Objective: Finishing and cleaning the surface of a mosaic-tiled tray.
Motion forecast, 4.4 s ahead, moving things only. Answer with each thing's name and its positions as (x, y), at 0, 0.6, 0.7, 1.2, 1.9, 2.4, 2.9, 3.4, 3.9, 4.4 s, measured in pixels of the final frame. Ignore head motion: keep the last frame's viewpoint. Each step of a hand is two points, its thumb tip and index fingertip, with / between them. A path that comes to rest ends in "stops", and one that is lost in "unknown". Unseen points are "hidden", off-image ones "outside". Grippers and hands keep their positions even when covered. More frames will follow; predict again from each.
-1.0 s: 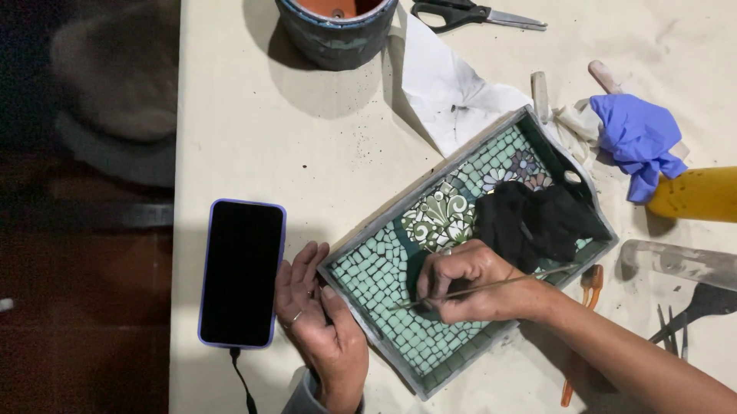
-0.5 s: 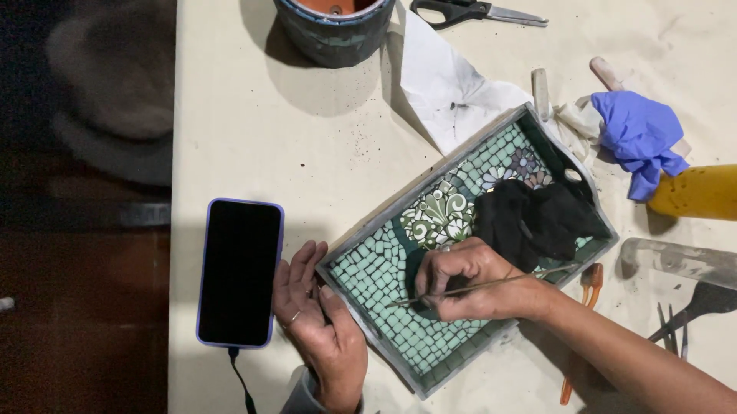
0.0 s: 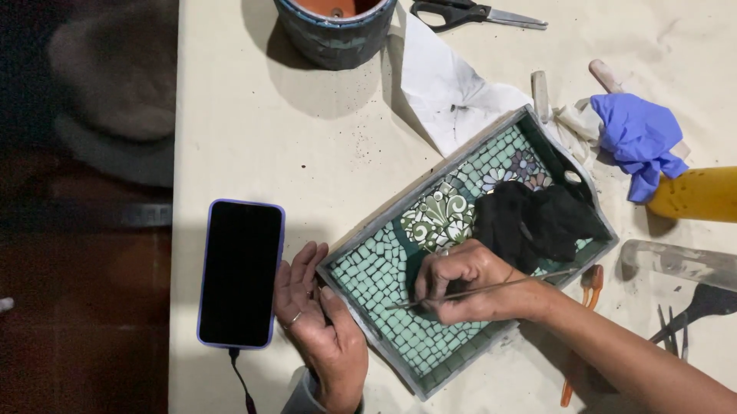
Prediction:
thin wooden stick: (481, 289) (481, 290) (483, 287) (481, 290) (493, 286) (563, 309) (541, 263) (489, 244) (479, 279) (446, 315)
black cloth: (533, 224) (533, 224) (533, 224) (533, 224) (533, 224) (533, 224) (516, 238) (467, 214) (454, 224) (400, 277)
left hand: (328, 292)/(286, 261) (329, 294)/(288, 264) (328, 294)/(286, 263) (330, 293)/(288, 262) (324, 286)/(306, 254) (372, 326)/(362, 295) (373, 317)/(349, 291) (368, 327)/(334, 291) (364, 322)/(325, 290) (357, 325)/(313, 289)
right hand: (435, 313)/(445, 311) (437, 317)/(444, 314) (436, 317)/(447, 311) (435, 315)/(444, 311) (430, 291)/(454, 294) (529, 280)/(533, 253) (515, 270)/(522, 231) (480, 247)/(467, 213) (449, 238)/(441, 234) (418, 292)/(407, 277)

